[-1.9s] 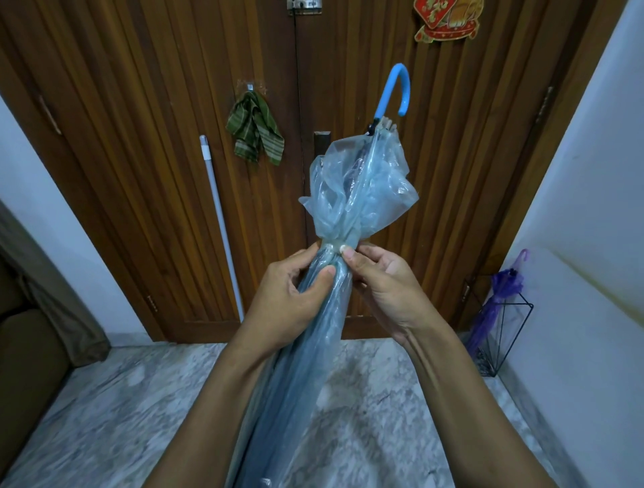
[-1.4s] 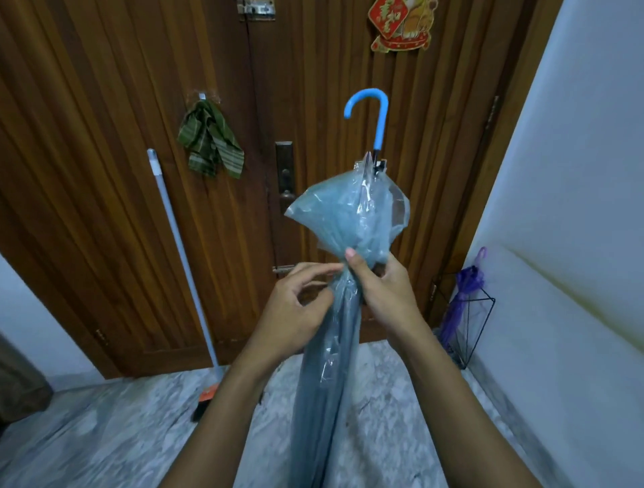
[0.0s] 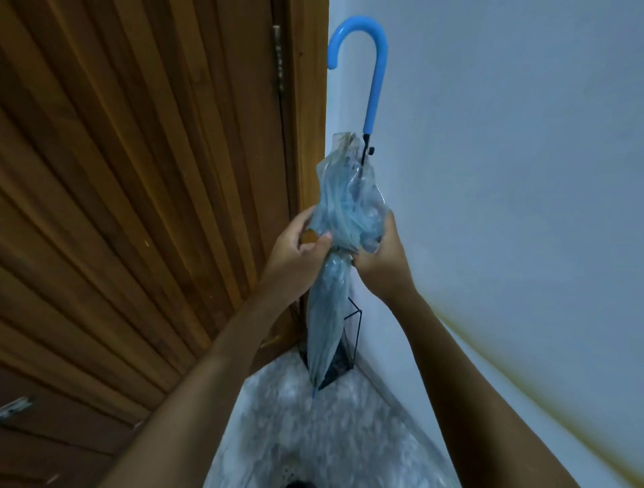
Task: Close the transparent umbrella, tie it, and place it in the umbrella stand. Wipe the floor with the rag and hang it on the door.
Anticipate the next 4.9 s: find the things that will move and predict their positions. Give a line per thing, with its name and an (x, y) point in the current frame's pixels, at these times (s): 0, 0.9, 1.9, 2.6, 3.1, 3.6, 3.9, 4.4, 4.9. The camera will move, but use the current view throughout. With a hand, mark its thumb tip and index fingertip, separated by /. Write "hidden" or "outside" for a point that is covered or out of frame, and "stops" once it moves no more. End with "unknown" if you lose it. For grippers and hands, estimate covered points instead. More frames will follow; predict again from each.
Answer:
transparent umbrella with blue handle: (338, 257) (328, 305) (323, 332) (325, 336) (320, 328) (309, 320) stops
left hand: (331, 231)/(325, 204) (319, 268)/(313, 251) (314, 310)/(309, 294) (316, 312)/(309, 299) (313, 308)/(306, 297) (241, 250)/(245, 248) outside/(2, 242) unknown
right hand: (342, 242)/(362, 207) (323, 284)/(327, 259) (326, 307)/(325, 300) (328, 307)/(327, 301) (327, 300)/(329, 290) (249, 238)/(248, 234) (5, 217)/(12, 211) outside outside

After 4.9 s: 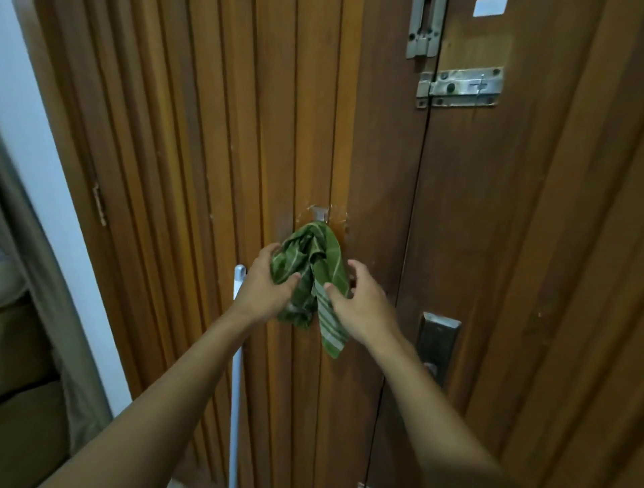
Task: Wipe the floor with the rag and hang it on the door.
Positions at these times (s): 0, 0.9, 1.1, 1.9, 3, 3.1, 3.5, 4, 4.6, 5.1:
green striped rag: (313, 277) (304, 330) (364, 432) hidden outside outside outside outside outside outside
left hand: (302, 269)/(281, 240) (281, 286)/(296, 280) (334, 376)/(347, 380) unknown
right hand: (325, 278)/(346, 258) (305, 298)/(295, 284) (382, 395)/(358, 378) unknown

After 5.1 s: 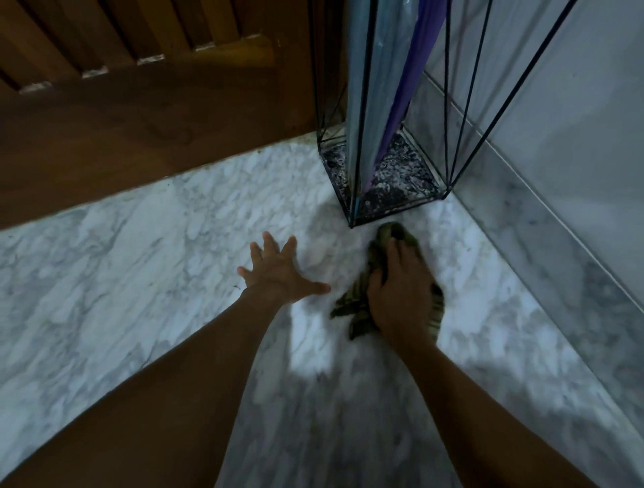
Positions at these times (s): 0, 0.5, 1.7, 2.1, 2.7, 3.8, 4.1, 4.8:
green striped rag: (387, 284) (348, 299) (274, 196) (311, 268) (441, 250) hidden hidden hidden
left hand: (330, 288)/(293, 235) (271, 276)/(234, 218) (268, 279)/(235, 215) (268, 276)/(233, 216) (309, 278)/(277, 238) unknown
right hand: (378, 270)/(393, 244) (328, 286)/(338, 261) (265, 186)/(263, 164) (299, 263)/(303, 239) (433, 248)/(450, 225) unknown

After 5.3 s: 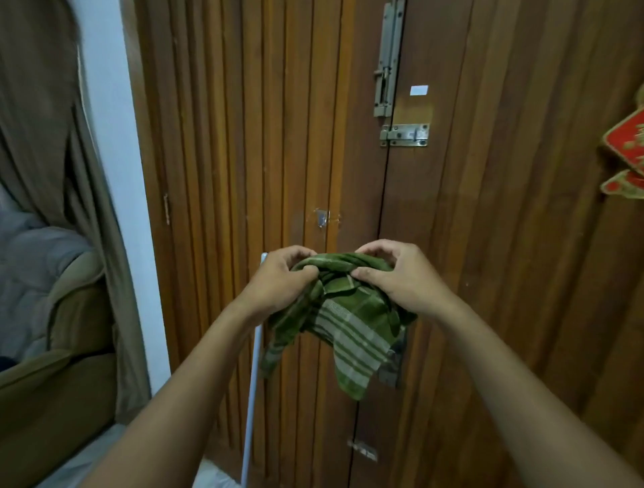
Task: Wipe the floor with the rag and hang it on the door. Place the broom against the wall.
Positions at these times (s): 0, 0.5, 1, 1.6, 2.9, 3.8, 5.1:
green striped rag: (340, 314) (317, 249) (315, 258) (311, 254) (311, 254) hidden hidden
broom with grey handle and orange head: (253, 387) (253, 387) (253, 387) (267, 368) (324, 465) hidden hidden
left hand: (317, 264)/(323, 260) (307, 221)/(309, 219) (308, 234)/(314, 227) (257, 265)/(262, 261) (303, 360)/(322, 355) unknown
right hand: (349, 268)/(354, 257) (333, 231)/(325, 227) (323, 233)/(325, 226) (265, 278)/(264, 273) (290, 413)/(293, 406) unknown

